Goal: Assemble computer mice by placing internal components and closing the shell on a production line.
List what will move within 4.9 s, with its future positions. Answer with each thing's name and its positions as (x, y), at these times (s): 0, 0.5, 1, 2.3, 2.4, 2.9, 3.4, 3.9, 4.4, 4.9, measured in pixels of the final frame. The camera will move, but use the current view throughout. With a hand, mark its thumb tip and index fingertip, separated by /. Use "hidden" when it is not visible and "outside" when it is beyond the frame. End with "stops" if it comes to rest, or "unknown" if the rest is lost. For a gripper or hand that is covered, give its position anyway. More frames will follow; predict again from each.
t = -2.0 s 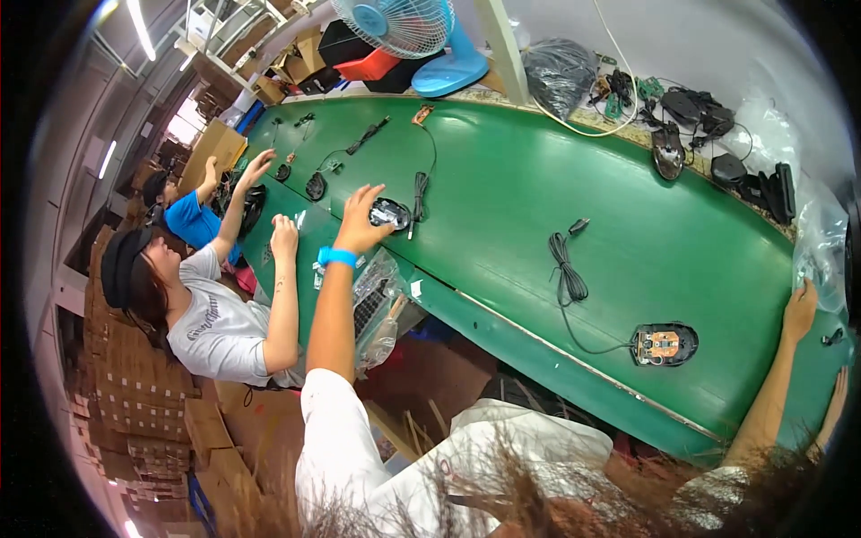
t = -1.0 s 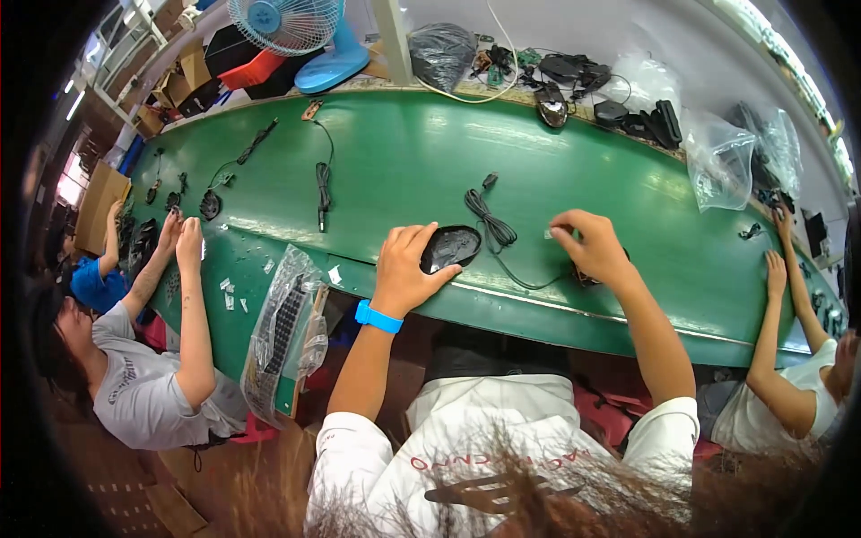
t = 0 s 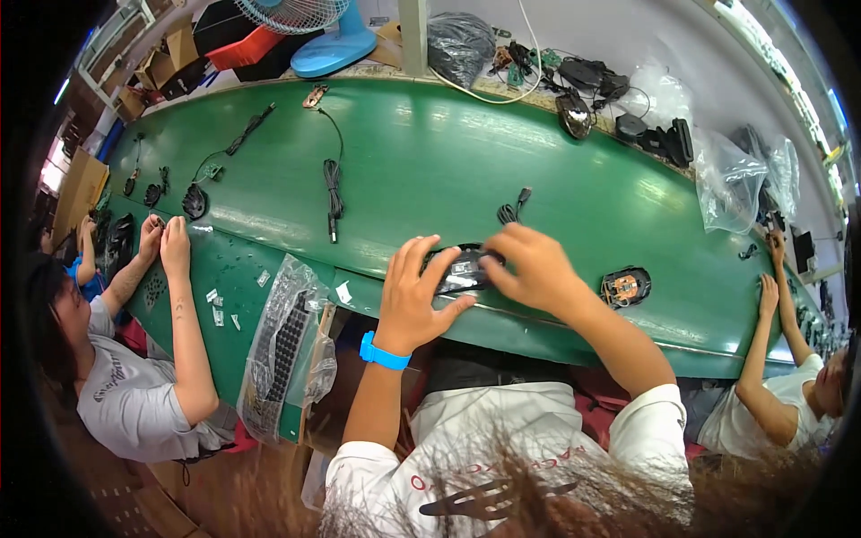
black mouse bottom shell: (464, 270) (492, 279) stops
mouse circuit board with black cable: (315, 97) (315, 97) (315, 97) (409, 188) (426, 202) (451, 213) (468, 223) (481, 227) (479, 235) (486, 226)
small clear plastic lens: (471, 270) (497, 279) stops
left hand: (471, 299)/(455, 249) (461, 297)/(453, 264) (332, 224)/(317, 217) (396, 400)/(399, 387) (416, 435)/(422, 422) (451, 460)/(456, 450) (271, 277)/(279, 261) (301, 234)/(290, 222) (461, 239)/(466, 216) (472, 218)/(472, 208)
right hand: (488, 267)/(488, 256) (560, 285)/(559, 276) (570, 318)/(570, 310) (442, 268)/(430, 259) (448, 240)/(444, 231) (458, 203)/(459, 196) (463, 193)/(464, 190) (493, 214)/(482, 209) (502, 236)/(490, 218) (497, 241)/(493, 225)

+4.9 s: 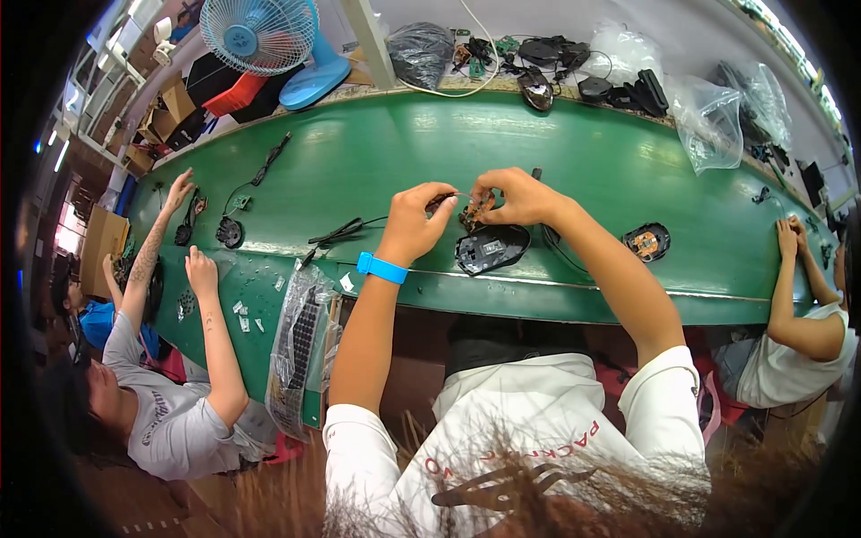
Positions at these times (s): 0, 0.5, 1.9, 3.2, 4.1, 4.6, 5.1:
black mouse bottom shell: (492, 249) (492, 249) (492, 249) (518, 248) (517, 247) (524, 242) (524, 244)
mouse circuit board with black cable: (478, 210) (487, 222) (511, 232) (527, 249) (528, 252) (522, 254) (525, 259)
left hand: (452, 199)/(452, 191) (456, 222)/(454, 212) (462, 265)/(462, 259) (505, 291)/(508, 261) (505, 296)/(514, 269) (511, 296)/(521, 269) (503, 298)/(520, 274)
right hand: (482, 218)/(477, 204) (494, 228)/(493, 215) (520, 247)/(524, 235) (541, 267)/(538, 250) (548, 260)/(540, 249) (549, 262)/(533, 256) (559, 266)/(533, 261)

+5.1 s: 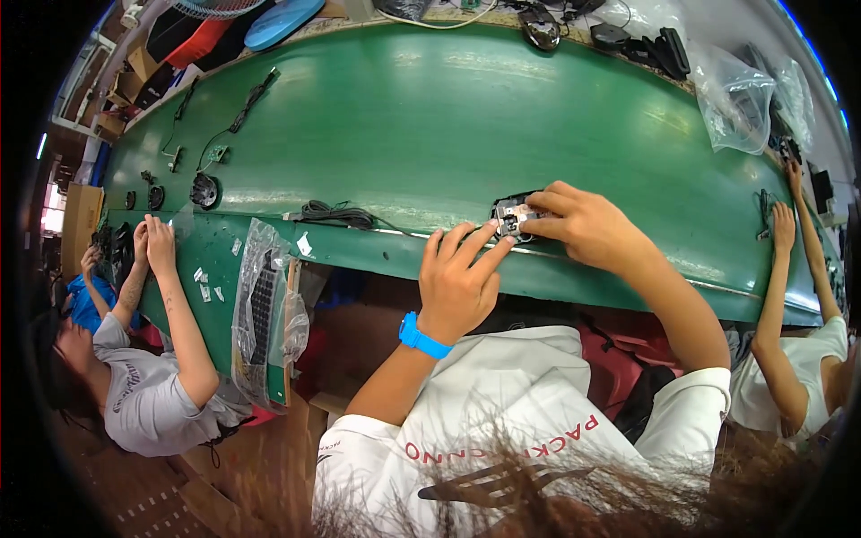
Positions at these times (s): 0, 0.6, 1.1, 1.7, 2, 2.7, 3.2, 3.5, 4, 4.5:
black mouse bottom shell: (518, 218) (535, 218) (544, 218) (551, 217) (557, 216) (569, 214) (571, 218) (572, 220) (582, 221) (589, 221)
mouse circuit board with black cable: (515, 219) (546, 219) (556, 218) (561, 215) (568, 211) (580, 208) (578, 217) (577, 219) (585, 222) (594, 222)
left hand: (487, 266)/(509, 240) (508, 256)/(523, 237) (515, 255)/(528, 236) (519, 258)/(537, 235) (517, 259)/(539, 238) (525, 257)/(546, 238) (530, 251)/(549, 238) (529, 249)/(553, 236) (538, 248)/(561, 235) (542, 249)/(565, 235)
right hand: (555, 232)/(526, 225) (559, 243)/(539, 226) (576, 248)/(557, 227) (580, 250)/(564, 229) (585, 254)/(568, 232) (581, 264)/(563, 243) (582, 264)/(566, 247) (577, 260)/(566, 248) (608, 247)/(595, 229) (604, 255)/(589, 233)

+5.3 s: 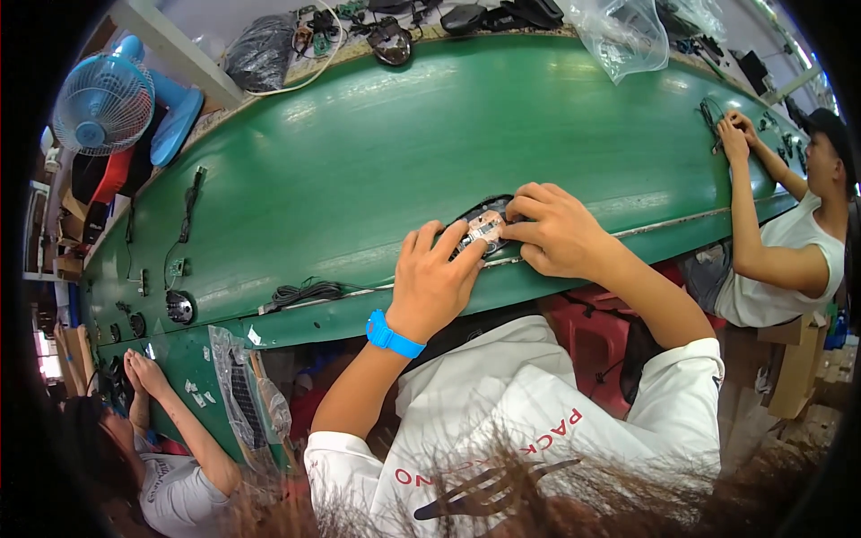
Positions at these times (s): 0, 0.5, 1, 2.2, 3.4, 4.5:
black mouse bottom shell: (486, 226) (483, 211) (504, 228) stops
mouse circuit board with black cable: (484, 229) (476, 213) (495, 233) stops
black mouse bottom shell: (180, 307) (180, 307) (180, 307) (180, 307) (180, 307) (227, 276)
left hand: (473, 262)/(483, 242) (456, 243)/(471, 220) (315, 306)/(302, 276) (305, 293)/(295, 279) (250, 327)/(230, 309) (235, 293)/(216, 270)
right hand: (530, 244)/(506, 233) (533, 198)/(519, 186) (542, 192)/(527, 179) (615, 85)/(619, 66) (612, 93)/(612, 85) (576, 121)/(576, 115)

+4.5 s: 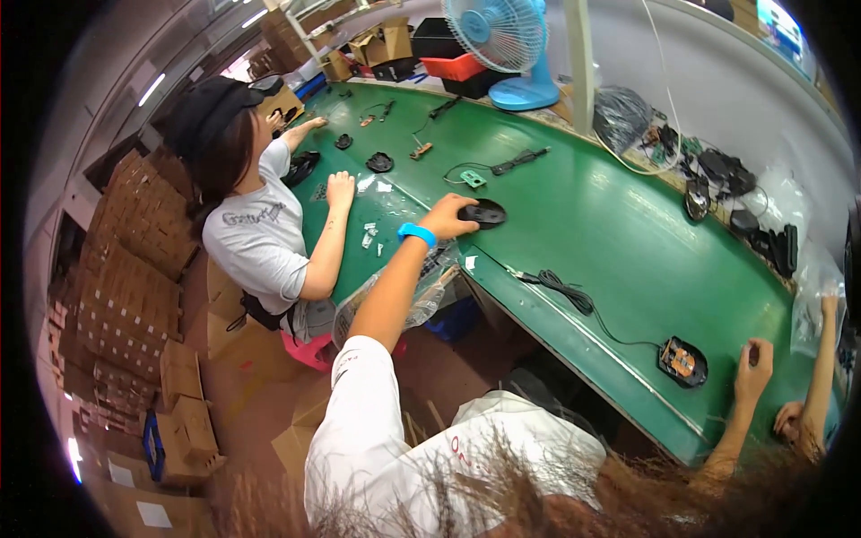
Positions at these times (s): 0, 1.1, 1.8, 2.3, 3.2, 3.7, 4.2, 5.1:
black mouse bottom shell: (482, 214) (619, 233) (627, 248) (628, 250) (629, 252) (631, 260) (635, 261) (654, 274)
small clear plastic lens: hidden (751, 350) (672, 268) (693, 288) (722, 320) (707, 311) (630, 273) (643, 279)
left hand: (474, 228)/(477, 202) (616, 249)/(614, 233) (626, 269)/(638, 231) (629, 258)/(634, 232) (625, 273)/(636, 237) (619, 284)/(637, 250) (617, 286)/(638, 257) (551, 204)/(568, 181)
right hand: (750, 344)/(753, 339) (755, 354)/(758, 350) (681, 274)/(684, 268) (702, 293)/(704, 290) (731, 325)/(732, 322) (714, 316)/(717, 314) (636, 278)/(640, 274) (731, 319)/(732, 318)

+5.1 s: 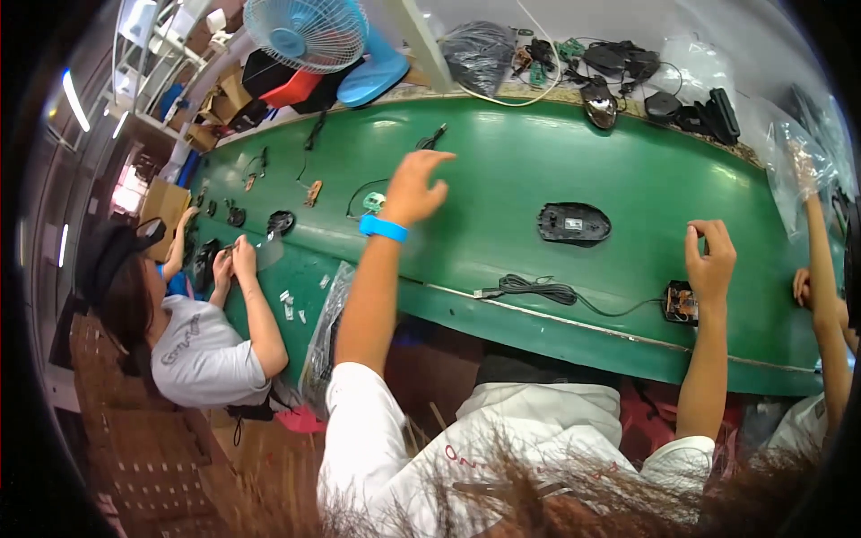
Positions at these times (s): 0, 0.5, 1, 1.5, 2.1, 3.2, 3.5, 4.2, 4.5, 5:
black mouse bottom shell: (573, 223) (573, 223) (573, 223) (573, 223) (573, 223) (573, 223) (573, 223) (573, 223) (573, 223) (608, 242)
mouse circuit board with black cable: (374, 202) (435, 194) (506, 188) (576, 174) (596, 193) (588, 200) (597, 208) (601, 208) (602, 209) (598, 217)
left hand: (443, 186)/(450, 153) (400, 194)/(397, 176) (482, 183)/(515, 173) (527, 241)/(532, 221) (540, 223)/(539, 218) (547, 215)/(547, 213) (548, 217)/(547, 215) (559, 235)/(569, 224) (561, 245)/(579, 228) (564, 248)/(590, 235)
right hand: (695, 226)/(695, 225) (679, 226)/(680, 222) (531, 228)/(535, 207) (590, 210)/(597, 198) (605, 222)/(611, 213) (596, 231)/(604, 220) (600, 238)/(607, 227) (614, 228)/(617, 221) (615, 229)/(617, 220) (612, 236)/(610, 227)

